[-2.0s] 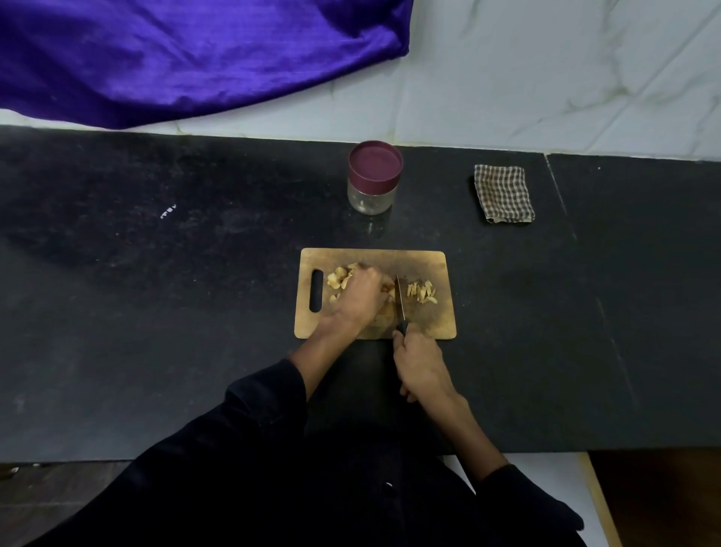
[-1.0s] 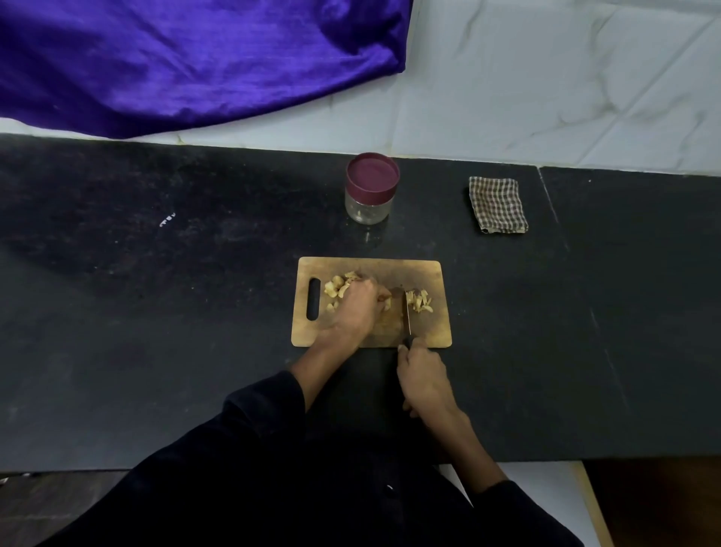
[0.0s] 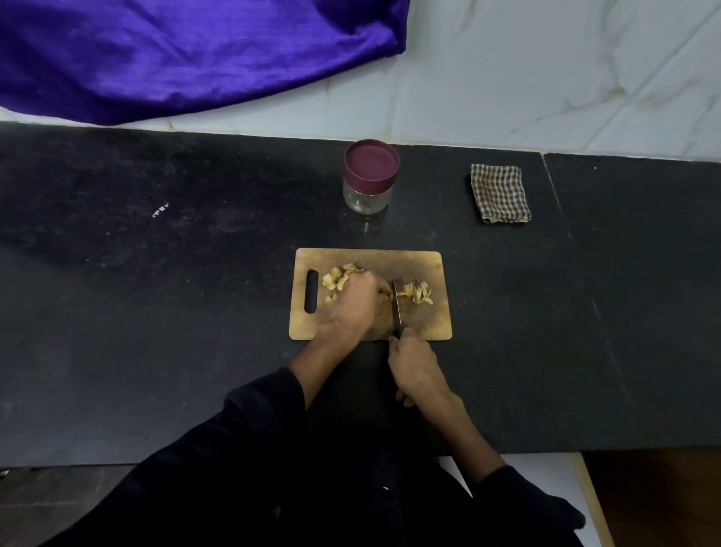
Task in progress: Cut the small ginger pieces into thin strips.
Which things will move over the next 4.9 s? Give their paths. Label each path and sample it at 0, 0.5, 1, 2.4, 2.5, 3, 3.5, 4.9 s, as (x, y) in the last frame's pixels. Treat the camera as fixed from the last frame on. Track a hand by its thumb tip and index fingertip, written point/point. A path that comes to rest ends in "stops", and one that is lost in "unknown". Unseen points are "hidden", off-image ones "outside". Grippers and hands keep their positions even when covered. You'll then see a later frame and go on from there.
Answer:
black-handled kitchen knife: (398, 310) (397, 309) (393, 307) (402, 310) (400, 311) (422, 305) (433, 298) (419, 302)
left hand: (381, 293)/(390, 288) (387, 294)/(391, 287) (377, 291)/(386, 287) (379, 293)/(386, 288) (379, 293)/(386, 289) (376, 297)/(387, 278) (398, 313)/(411, 293) (381, 295)/(390, 293)
right hand: (389, 335)/(393, 344) (390, 333)/(393, 341) (388, 332)/(392, 340) (395, 333)/(398, 343) (394, 335)/(397, 344) (419, 330)/(417, 337) (427, 321)/(423, 331) (416, 323)/(413, 332)

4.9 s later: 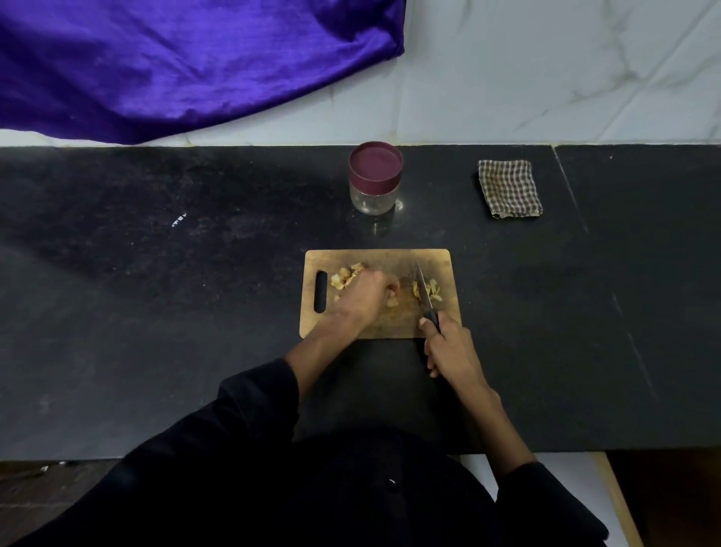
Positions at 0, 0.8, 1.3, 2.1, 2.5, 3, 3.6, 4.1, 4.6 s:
black-handled kitchen knife: (427, 298) (405, 305) (400, 304) (398, 304) (397, 304) (408, 309) (393, 307) (399, 307) (388, 311)
small ginger piece: (392, 300) (391, 293) (391, 295) (388, 292) (388, 293) (383, 292) hidden hidden (377, 292)
left hand: (389, 292)/(398, 290) (385, 293)/(392, 277) (385, 294)/(389, 283) (382, 296)/(388, 287) (382, 296)/(387, 294) (380, 297)/(385, 280) (379, 295)/(384, 298) (381, 299)/(384, 296) (373, 296)/(379, 285)
right hand: (424, 319)/(422, 328) (403, 326)/(408, 333) (399, 329)/(405, 331) (395, 326)/(401, 334) (398, 335)/(403, 335) (401, 332)/(406, 344) (392, 334)/(397, 336) (398, 335)/(401, 340) (386, 336)/(393, 344)

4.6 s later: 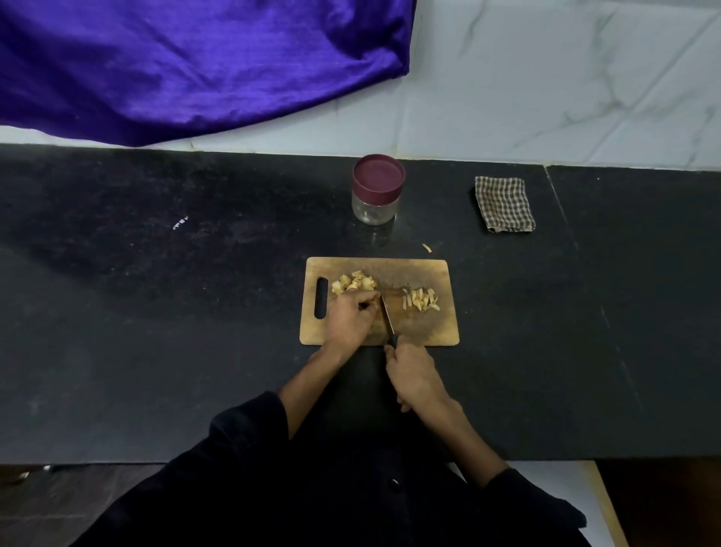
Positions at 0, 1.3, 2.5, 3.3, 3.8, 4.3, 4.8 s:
black-handled kitchen knife: (388, 319) (452, 285) (460, 301) (411, 293) stops
thin ginger strip: (427, 248) (429, 248) (429, 283) hidden hidden hidden hidden
small ginger slices: hidden hidden hidden hidden hidden (328, 279) (391, 311)
left hand: (373, 304)/(379, 294) (425, 247)/(428, 240) (412, 268)/(427, 265) (336, 290)/(336, 279) (333, 292)/(334, 285) (327, 282)/(330, 278) (388, 302)/(386, 297)
right hand: (385, 343)/(392, 351) (455, 302)/(459, 309) (457, 314)/(460, 325) (416, 314)/(409, 317) (415, 313)/(407, 314) (414, 312)/(406, 313) (418, 313)/(410, 320)

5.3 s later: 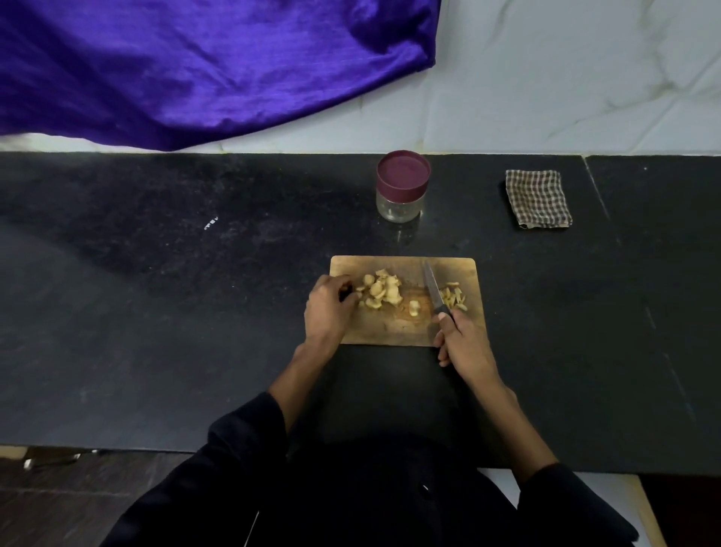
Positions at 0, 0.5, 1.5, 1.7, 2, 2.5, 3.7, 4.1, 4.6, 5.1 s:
black-handled kitchen knife: (435, 294) (434, 295) (433, 296) (432, 295) (433, 295) (436, 295) (438, 302) (426, 313) (420, 312) (417, 313)
left hand: (358, 293)/(354, 281) (350, 286)/(350, 280) (368, 304)/(364, 299) (363, 291)/(366, 283) (404, 296)/(408, 292) (417, 297)/(421, 296) (407, 310)/(414, 296) (408, 309)/(410, 294) stops
right hand: (442, 313)/(432, 320) (441, 313)/(432, 317) (441, 312)/(433, 317) (440, 313)/(431, 318) (441, 313)/(432, 318) (443, 312)/(433, 319) (440, 322)/(435, 326) (424, 336)/(426, 340) (417, 336)/(422, 341) (416, 342)/(420, 344)

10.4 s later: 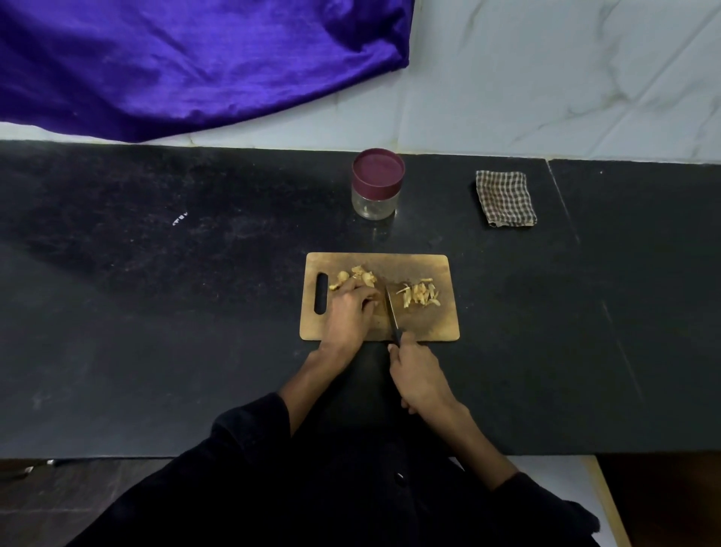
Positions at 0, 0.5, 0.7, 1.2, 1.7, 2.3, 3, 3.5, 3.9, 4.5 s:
black-handled kitchen knife: (392, 312) (411, 309) (408, 306) (396, 293) (397, 294) (398, 294) (408, 298) (411, 308) (402, 309) (402, 304)
small ginger piece: hidden hidden hidden (336, 284) (334, 280) (342, 284) (385, 300) (393, 297) stops
left hand: (371, 303)/(377, 295) (372, 309)/(375, 303) (365, 308)/(368, 301) (334, 290)/(334, 276) (331, 279)/(334, 273) (340, 288)/(347, 274) (380, 298)/(393, 287) (384, 305)/(390, 284) stops
right hand: (387, 345)/(393, 350) (409, 337)/(413, 344) (407, 334)/(410, 337) (396, 318)/(400, 323) (397, 318)/(401, 323) (397, 317)/(401, 324) (406, 321)/(404, 325) (408, 330)/(410, 342) (400, 330)/(405, 339) (400, 325)/(404, 332)

